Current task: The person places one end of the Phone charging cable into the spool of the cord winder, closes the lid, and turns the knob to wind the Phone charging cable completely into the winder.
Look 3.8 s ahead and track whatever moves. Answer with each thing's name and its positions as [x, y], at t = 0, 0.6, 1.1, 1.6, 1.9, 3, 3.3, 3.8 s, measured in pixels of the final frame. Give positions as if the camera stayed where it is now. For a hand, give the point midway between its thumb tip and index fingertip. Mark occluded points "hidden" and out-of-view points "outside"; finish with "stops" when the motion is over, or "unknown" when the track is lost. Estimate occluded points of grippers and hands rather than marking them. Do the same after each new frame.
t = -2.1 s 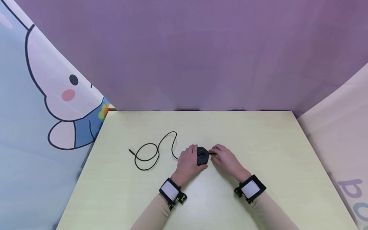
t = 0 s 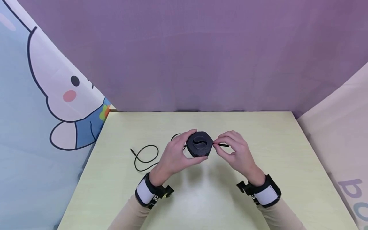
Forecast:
black hexagonal cord winder: [200, 144] [200, 144] [199, 145] [198, 145] [189, 143] [186, 141] [187, 141] [195, 144]
black phone charging cable: [158, 151] [157, 151] [157, 152] [157, 152] [151, 147] [150, 146] [150, 148] [154, 150]
left hand: [200, 145] [200, 145] [200, 146] [197, 145] [190, 144] [187, 141] [187, 142] [196, 145]
right hand: [213, 145] [215, 143] [215, 144] [220, 142] [231, 141] [239, 134] [236, 136] [210, 143]

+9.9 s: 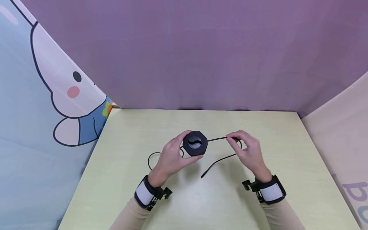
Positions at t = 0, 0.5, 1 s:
right hand: [226, 139] [231, 137] [235, 136]

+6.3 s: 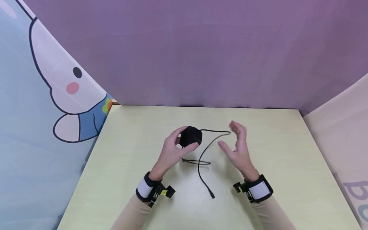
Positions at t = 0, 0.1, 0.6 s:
black phone charging cable: [207, 148] [202, 143] [201, 128]
left hand: [192, 136] [190, 135] [186, 132]
right hand: [225, 132] [225, 134] [192, 154]

